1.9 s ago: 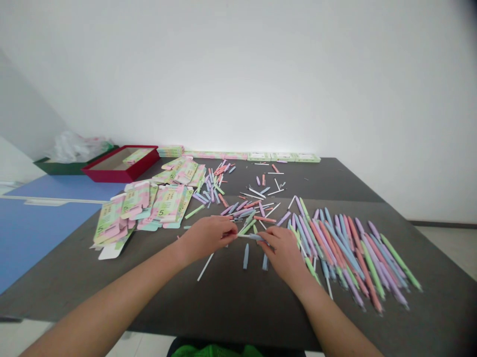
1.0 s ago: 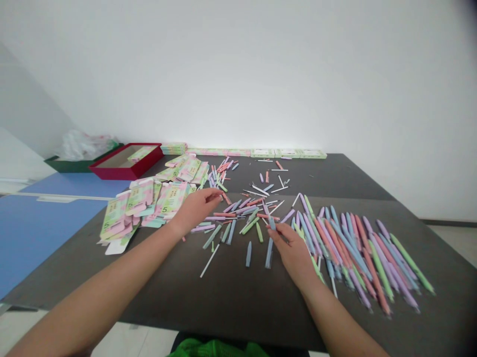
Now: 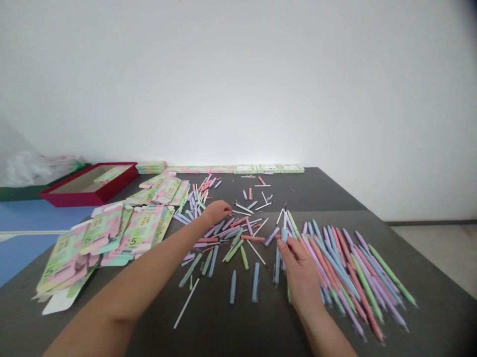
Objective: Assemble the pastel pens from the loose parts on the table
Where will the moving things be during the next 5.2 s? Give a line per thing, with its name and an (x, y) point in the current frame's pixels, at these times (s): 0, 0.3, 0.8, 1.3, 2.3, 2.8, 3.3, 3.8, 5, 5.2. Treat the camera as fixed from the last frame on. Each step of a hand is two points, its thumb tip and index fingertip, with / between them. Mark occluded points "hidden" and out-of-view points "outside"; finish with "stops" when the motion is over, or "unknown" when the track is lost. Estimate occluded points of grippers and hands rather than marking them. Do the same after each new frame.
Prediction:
blue pen barrel half: (285, 235) (284, 236) (269, 242) (257, 247) (260, 247) (260, 247) (246, 262) (241, 267) (239, 272) (245, 267)
white pen refill: (285, 219) (284, 220) (265, 226) (250, 232) (253, 233) (254, 232) (237, 249) (231, 257) hidden hidden
blue tapered pen barrel half: (233, 287) (233, 287) (233, 287) (233, 287) (233, 287) (236, 280) (210, 241) (208, 243) (221, 259) (221, 257)
left hand: (230, 213)/(232, 214) (234, 216)/(234, 217) (239, 201)/(243, 206) (241, 210)/(244, 214) (246, 222)/(247, 221) (237, 283)/(230, 288) (204, 240)/(209, 242) (202, 240)/(207, 242) (230, 260)/(232, 263) (226, 256)/(229, 257)
right hand: (282, 243)/(275, 238) (281, 244)/(274, 238) (268, 249)/(260, 249) (258, 255)/(254, 262) (259, 255)/(253, 255) (260, 255)/(254, 254) (246, 269)/(245, 275) (243, 274)/(242, 280) (244, 273)/(240, 277) (244, 275)/(240, 265)

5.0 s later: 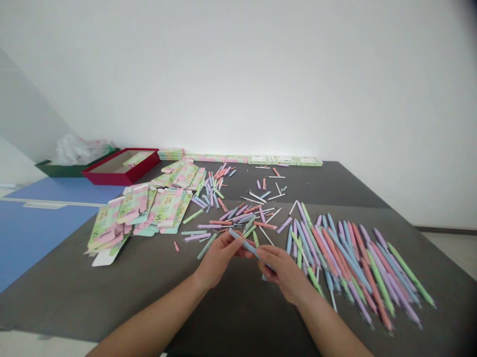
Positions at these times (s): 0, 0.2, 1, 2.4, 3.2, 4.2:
blue pen barrel half: (252, 250) (257, 247) (253, 246) (262, 251) (253, 242) (306, 261)
blue tapered pen barrel half: (236, 237) (236, 235) (235, 235) (236, 234) (231, 231) (290, 244)
left hand: (245, 238)/(246, 242) (241, 235)/(243, 237) (242, 236)/(244, 238) (234, 230)/(237, 228) (233, 228)/(236, 226) (241, 239)/(246, 237)
right hand: (257, 252)/(252, 255) (257, 254)/(253, 245) (261, 249)/(254, 253) (278, 238)/(257, 236) (261, 246)/(256, 239) (310, 263)/(314, 252)

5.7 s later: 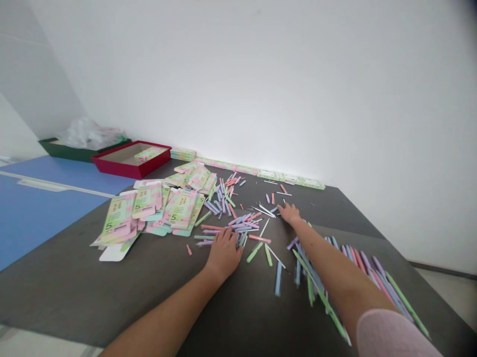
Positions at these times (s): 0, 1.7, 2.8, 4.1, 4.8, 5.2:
blue pen barrel half: (274, 209) hidden hidden (270, 226) (266, 248) (260, 256)
white pen refill: hidden hidden hidden (237, 227) (249, 236) (252, 241)
left hand: (241, 246)/(240, 234) (235, 235)/(237, 227) (240, 225)/(241, 228) (235, 222)/(236, 225) (239, 225)/(241, 228) (252, 236)/(250, 240)
right hand: (278, 207)/(282, 203) (245, 202)/(248, 200) (267, 225)/(265, 226) (272, 225)/(263, 222) (265, 251)/(258, 246) (257, 254)/(260, 267)

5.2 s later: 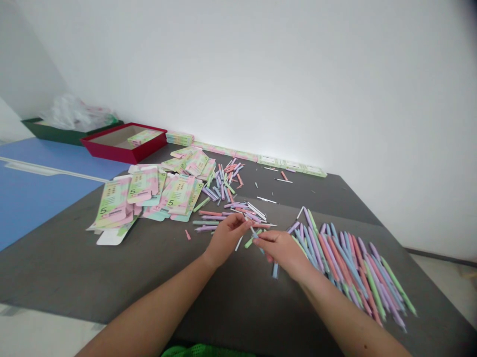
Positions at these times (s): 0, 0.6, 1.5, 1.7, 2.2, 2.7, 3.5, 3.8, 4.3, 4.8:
blue pen barrel half: (259, 242) (264, 253) (284, 217) (282, 206) (276, 206) (306, 248) (275, 229) (273, 230) (264, 233) hidden
white pen refill: (250, 227) (230, 215) (227, 208) (224, 209) (226, 209) (244, 223) (259, 232) hidden hidden hidden
left hand: (251, 222)/(249, 226) (232, 206)/(233, 208) (234, 211)/(237, 209) (232, 210)/(233, 210) (233, 210)/(237, 211) (241, 224)/(250, 218) (253, 237)/(263, 228) (254, 235)/(262, 228) (251, 239)/(263, 229) (253, 238)/(261, 233)
right hand: (256, 240)/(258, 252) (257, 240)/(255, 247) (282, 221)/(276, 220) (278, 209)/(276, 210) (270, 209)/(265, 211) (287, 246)/(283, 247) (273, 230)/(266, 228) (274, 231)/(267, 228) (267, 234)/(263, 231) (261, 232)/(255, 228)

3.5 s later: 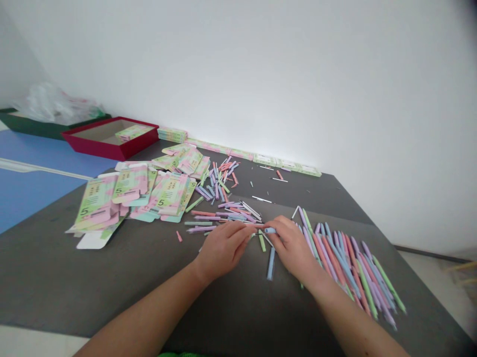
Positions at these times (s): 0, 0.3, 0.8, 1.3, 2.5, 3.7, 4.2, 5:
blue pen barrel half: (271, 231) (268, 232) (258, 234) hidden hidden hidden hidden hidden
white pen refill: (253, 234) hidden hidden hidden (242, 236) (213, 206) (201, 201) (184, 204)
left hand: (248, 239)/(258, 230) (248, 237)/(256, 229) (245, 241)/(258, 230) (248, 239)/(256, 234) (243, 221)/(246, 227) (205, 196)/(209, 198) (190, 193)/(194, 194) (172, 198)/(177, 197)
right hand: (268, 231)/(261, 229) (269, 233)/(262, 229) (262, 235)/(257, 232) (256, 234)/(249, 229) (243, 247)/(241, 260) (262, 215)/(260, 217) (264, 230)/(263, 234) (210, 187)/(212, 188)

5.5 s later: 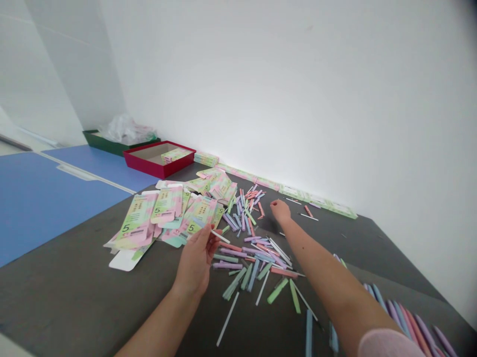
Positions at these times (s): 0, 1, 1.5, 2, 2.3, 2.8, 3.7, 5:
white pen refill: (220, 236) (221, 237) (222, 236) (220, 236) (221, 236) (225, 239) (258, 280) (265, 285)
blue pen barrel piece: hidden hidden hidden hidden hidden (261, 230) (275, 289) (259, 270)
left hand: (210, 226)/(214, 227) (212, 227)/(216, 228) (212, 226)/(216, 228) (212, 226)/(215, 228) (212, 227)/(216, 228) (219, 229)/(221, 230) (259, 260)/(259, 266) (260, 264)/(266, 265)
right hand: (267, 206)/(269, 203) (266, 218)/(263, 217) (264, 232)/(262, 233) (254, 223)/(254, 222) (251, 220)/(253, 219) (260, 228)/(262, 231) (274, 285)/(267, 281) (259, 215)/(259, 213)

